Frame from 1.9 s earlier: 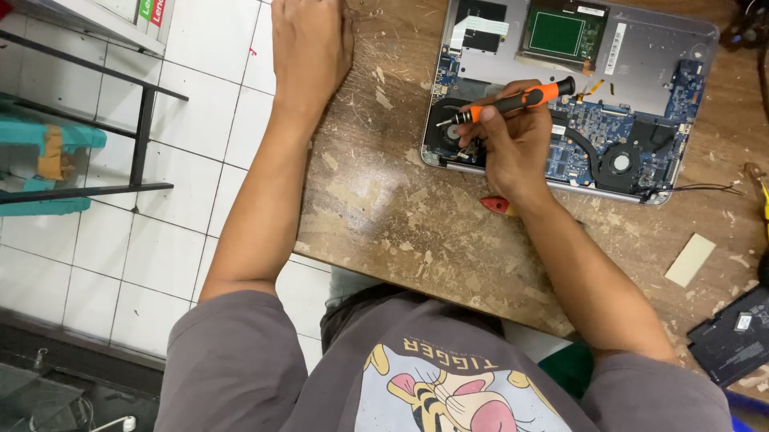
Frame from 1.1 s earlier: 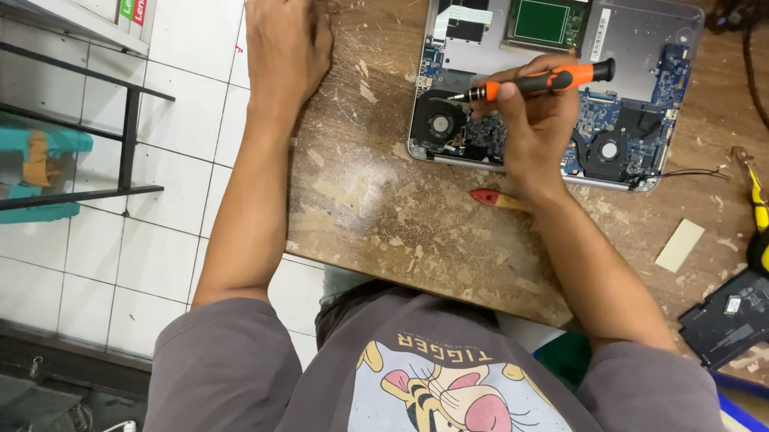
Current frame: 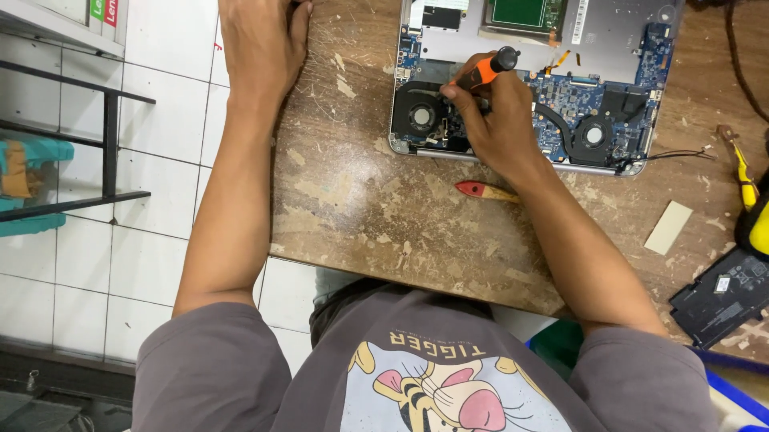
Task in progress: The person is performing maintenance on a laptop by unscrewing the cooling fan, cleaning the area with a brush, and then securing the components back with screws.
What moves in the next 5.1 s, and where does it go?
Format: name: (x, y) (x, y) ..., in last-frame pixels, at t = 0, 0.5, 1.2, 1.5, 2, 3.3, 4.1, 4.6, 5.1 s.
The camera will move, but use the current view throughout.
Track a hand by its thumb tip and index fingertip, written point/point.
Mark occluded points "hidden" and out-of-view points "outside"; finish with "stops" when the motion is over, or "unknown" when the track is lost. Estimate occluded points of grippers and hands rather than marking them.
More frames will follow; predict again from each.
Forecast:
orange and black screwdriver: (479, 76) (469, 74) (466, 80) (470, 82) (466, 85) (473, 87) (467, 85) (457, 85) (452, 88)
left hand: (301, 3)/(289, 4) (383, 20)/(392, 6) (474, 75)/(496, 58) (471, 83)/(493, 59) (473, 85)/(487, 63) (472, 91)/(481, 75) (477, 87)/(487, 64) (471, 92)/(471, 66) (470, 96)/(465, 68)
right hand: (446, 87)/(459, 80) (444, 88)/(451, 78) (451, 87)/(455, 84) (445, 88)/(457, 79) (452, 91)/(464, 94) (451, 92)/(469, 99) (450, 100)/(447, 93) stops

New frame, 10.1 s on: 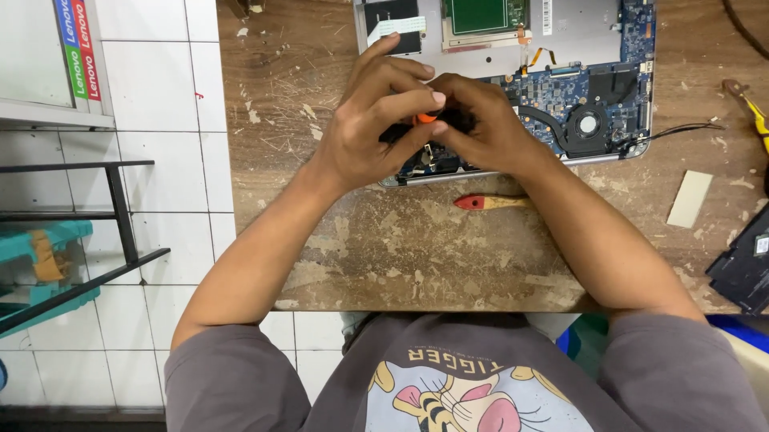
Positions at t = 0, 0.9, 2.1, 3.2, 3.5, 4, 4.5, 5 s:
orange and black screwdriver: (424, 119) (426, 108) (433, 106) (427, 113) (425, 120) (431, 116) (432, 102) (493, 55)
left hand: (446, 123)/(435, 98) (430, 113)/(438, 92) (433, 110)/(441, 91) (439, 119)/(439, 95) (448, 128)/(432, 100) (443, 126)/(439, 98) (419, 113)/(430, 72) (423, 104)/(424, 98)
right hand: (423, 123)/(421, 109) (425, 121)/(408, 109) (424, 121)/(413, 116) (425, 120)/(414, 106) (424, 129)/(426, 106) (427, 119)/(416, 103) (423, 118)/(418, 108) (458, 75)/(470, 58)

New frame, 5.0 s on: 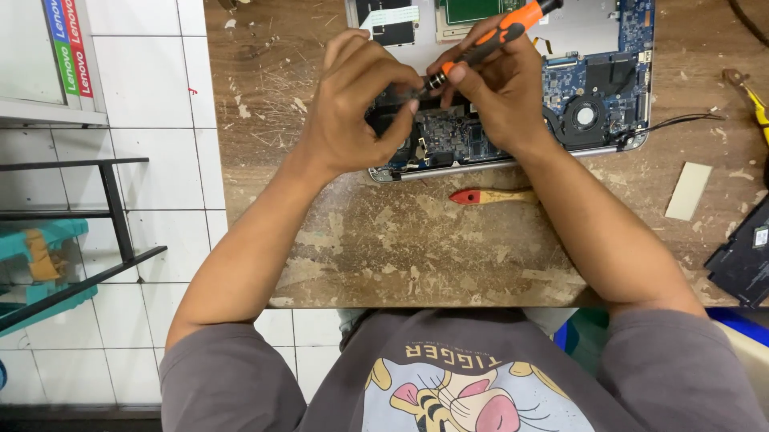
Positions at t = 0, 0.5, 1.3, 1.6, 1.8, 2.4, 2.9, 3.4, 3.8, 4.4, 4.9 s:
orange and black screwdriver: (487, 46) (490, 42) (500, 33) (492, 36) (494, 34) (491, 36) (492, 33) (492, 34) (489, 36) (485, 47) (475, 69)
left hand: (415, 97)/(417, 90) (425, 98)/(417, 96) (387, 80)/(376, 98) (234, 78)/(256, 69) (219, 72)/(242, 56) (231, 64)/(243, 50) (238, 50)/(242, 50) (236, 55)/(236, 55) (245, 62)/(240, 39) (421, 121)/(416, 97) (442, 144)/(430, 106)
right hand: (451, 66)/(463, 49) (466, 55)/(477, 41) (462, 48)/(481, 37) (459, 52)/(478, 36) (459, 51)/(479, 34) (457, 52)/(476, 34) (457, 51)/(477, 35) (455, 51)/(476, 34) (452, 53)/(472, 41) (448, 64)/(470, 51) (445, 87)/(457, 67)

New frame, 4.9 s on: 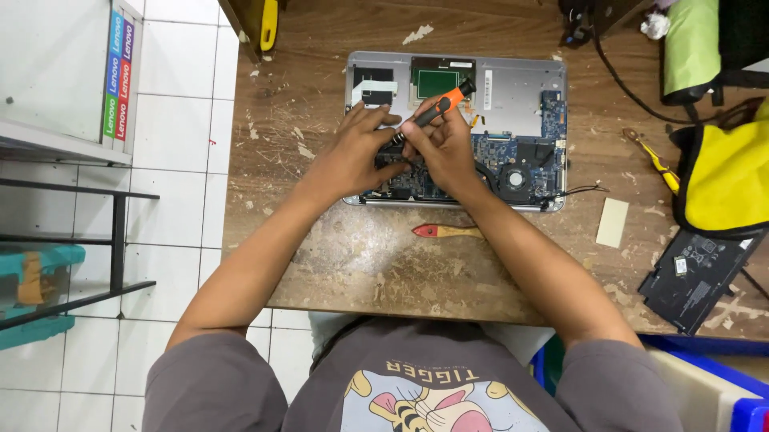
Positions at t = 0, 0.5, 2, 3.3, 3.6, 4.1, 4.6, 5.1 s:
orange and black screwdriver: (430, 115) (496, 128) (538, 135) (501, 174) (471, 201) (475, 200) (477, 195) (536, 140)
small wooden brush with red handle tip: (455, 232) (481, 233) (385, 114) (474, 84) (559, 99) (589, 136) (597, 158) (597, 158)
left hand: (407, 172)/(398, 143) (466, 241)/(459, 224) (384, 103)/(385, 98) (468, 71)/(452, 55) (559, 90)/(554, 66) (593, 122)/(582, 107) (597, 118)/(596, 94) (479, 138)/(483, 136)
right hand: (408, 127)/(418, 114) (469, 140)/(481, 128) (504, 145)/(514, 133) (482, 180)/(493, 173) (468, 198)/(468, 186) (477, 204)/(476, 188) (484, 197)/(476, 182) (517, 143)/(510, 142)

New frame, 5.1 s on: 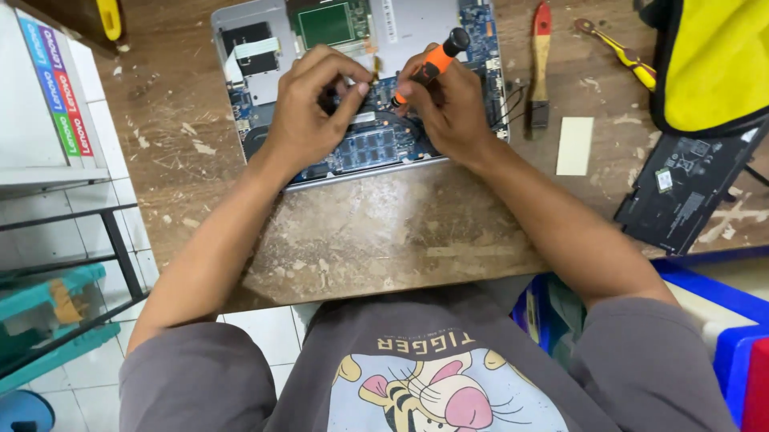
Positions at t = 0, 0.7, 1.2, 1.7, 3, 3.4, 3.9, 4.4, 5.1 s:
orange and black screwdriver: (427, 72) (400, 74) (403, 119) (384, 114) (365, 115) (366, 104) (361, 118) (363, 126) (360, 131)
left hand: (366, 84)/(368, 81) (346, 113)/(350, 79) (366, 146)/(356, 116) (329, 123)/(339, 108) (366, 128)/(363, 112) (369, 118)/(360, 93) (369, 123)/(361, 106) (365, 139)/(362, 118) (374, 134)/(357, 120)
right hand: (402, 83)/(400, 82) (370, 83)/(373, 77) (373, 134)/(378, 114) (358, 135)/(362, 117) (360, 128)/(356, 116) (370, 113)/(383, 107) (362, 136)/(346, 110) (373, 134)/(369, 130) (355, 137)/(357, 130)

